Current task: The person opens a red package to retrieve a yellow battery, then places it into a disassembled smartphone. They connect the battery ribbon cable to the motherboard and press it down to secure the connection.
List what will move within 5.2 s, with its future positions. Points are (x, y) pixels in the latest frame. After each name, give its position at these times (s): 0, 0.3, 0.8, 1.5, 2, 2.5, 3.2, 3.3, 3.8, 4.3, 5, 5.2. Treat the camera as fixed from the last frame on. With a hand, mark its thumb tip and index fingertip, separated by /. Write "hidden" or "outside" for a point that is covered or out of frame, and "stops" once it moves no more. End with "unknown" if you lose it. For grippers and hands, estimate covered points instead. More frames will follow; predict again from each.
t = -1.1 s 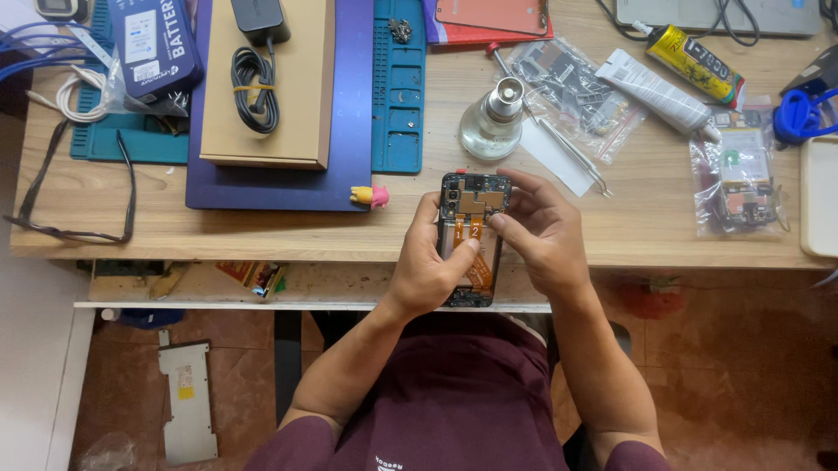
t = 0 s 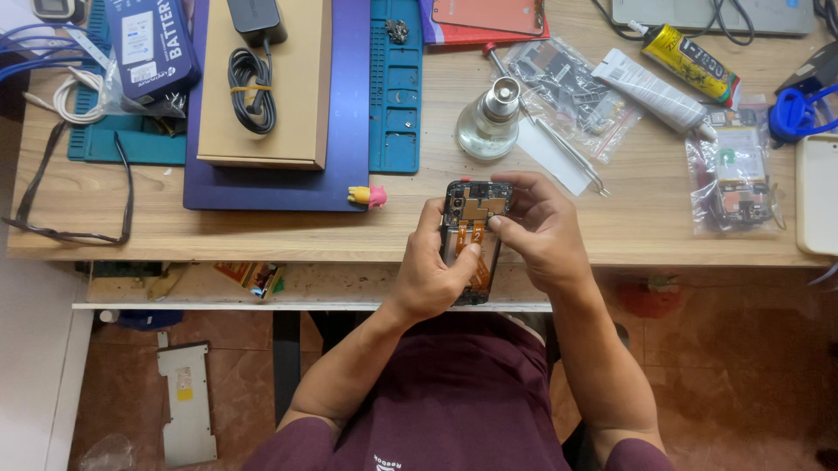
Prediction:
disassembled smartphone with orange ribbon cables: (473, 242) (470, 242) (467, 233) (462, 220) (465, 223) (465, 225) (456, 192) (460, 192) (455, 207) (501, 263) (458, 205) (452, 191)
metal tweezers: (571, 153) (571, 153) (571, 153) (571, 153) (571, 153) (571, 153) (571, 153) (571, 153) (571, 153) (571, 153) (589, 143) (653, 189)
left hand: (472, 241)/(470, 210) (471, 241)/(471, 207) (474, 228)/(463, 206) (467, 218)/(458, 202) (471, 219)/(462, 203) (467, 206)/(465, 192) (432, 172)/(440, 161) (414, 183)/(431, 166) (425, 171)/(458, 138) (463, 262)/(491, 235) (456, 203)/(458, 180) (459, 191)/(452, 164)
right hand: (487, 221)/(493, 173) (487, 217)/(492, 172) (490, 225)/(501, 179) (482, 216)/(496, 177) (481, 213)/(494, 179) (480, 205)/(486, 162) (485, 238)/(504, 184) (490, 234)/(499, 187) (486, 235)/(487, 190) (540, 248)/(507, 191) (599, 151)/(596, 133) (627, 183)/(636, 173)

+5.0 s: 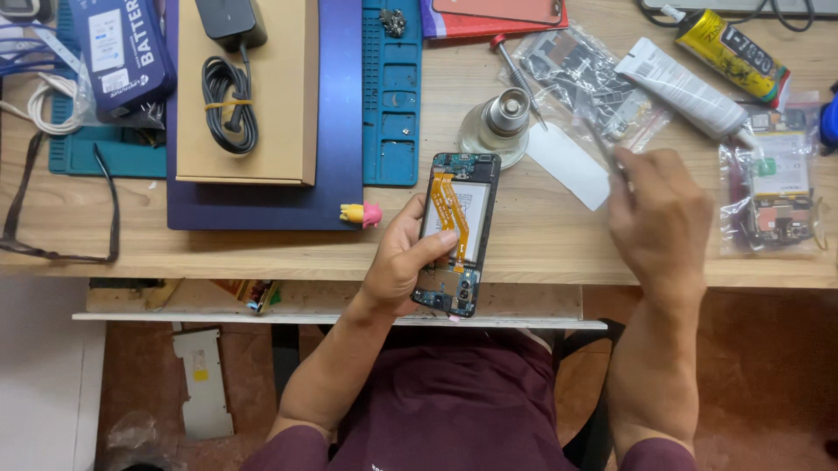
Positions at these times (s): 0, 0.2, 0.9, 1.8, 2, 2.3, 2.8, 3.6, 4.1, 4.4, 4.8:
disassembled smartphone with orange ribbon cables: (457, 233) (450, 218) stops
metal tweezers: (608, 154) (677, 218) (565, 250) (558, 249) (558, 249) (558, 249) (557, 250) (557, 250) (556, 250) (557, 250) (601, 235)
left hand: (455, 233)/(458, 204) (457, 221)/(451, 185) (455, 210)/(443, 188) (457, 208)/(446, 185) (457, 210)/(445, 187) (458, 210)/(444, 188) stops
right hand: (618, 171)/(616, 150) (648, 216)/(660, 207) (558, 256)/(566, 244) (546, 255)/(557, 245) (547, 254)/(557, 247) (549, 255)/(559, 248) (546, 255)/(557, 248) (544, 256)/(556, 249) (546, 256)/(557, 249) (546, 255)/(556, 247) (591, 241)/(600, 231)

